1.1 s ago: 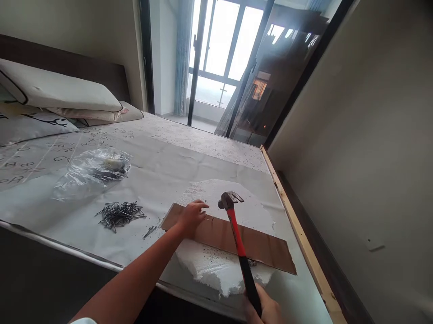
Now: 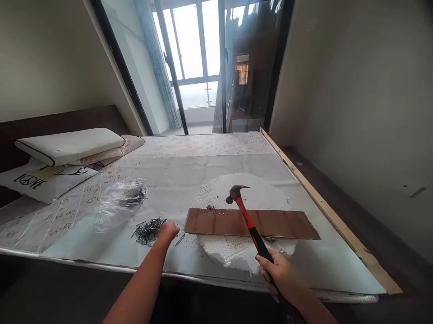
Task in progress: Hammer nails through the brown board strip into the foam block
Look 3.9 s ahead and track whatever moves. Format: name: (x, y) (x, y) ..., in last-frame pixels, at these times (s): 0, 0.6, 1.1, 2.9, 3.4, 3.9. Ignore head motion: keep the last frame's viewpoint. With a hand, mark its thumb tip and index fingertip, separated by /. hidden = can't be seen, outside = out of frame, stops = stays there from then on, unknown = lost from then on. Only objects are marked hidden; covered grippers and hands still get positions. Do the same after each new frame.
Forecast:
claw hammer with red and black handle: (251, 226) (260, 221) (264, 224) hidden (256, 228) (253, 226)
right hand: (254, 255)/(261, 263) (263, 250)/(266, 257) (271, 257)/(271, 266) unknown

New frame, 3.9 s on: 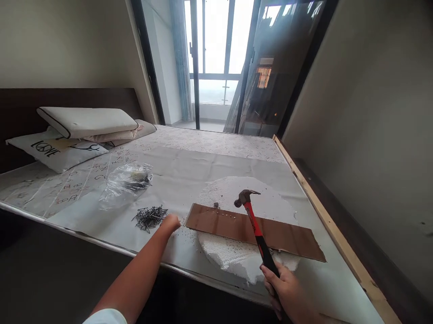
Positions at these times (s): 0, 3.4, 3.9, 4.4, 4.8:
claw hammer with red and black handle: (258, 232) hidden (260, 238) (254, 207) (246, 193)
left hand: (181, 222)/(179, 222) (213, 199)/(218, 195) (199, 197)/(204, 193) (200, 203)/(205, 200) (204, 202)/(209, 202)

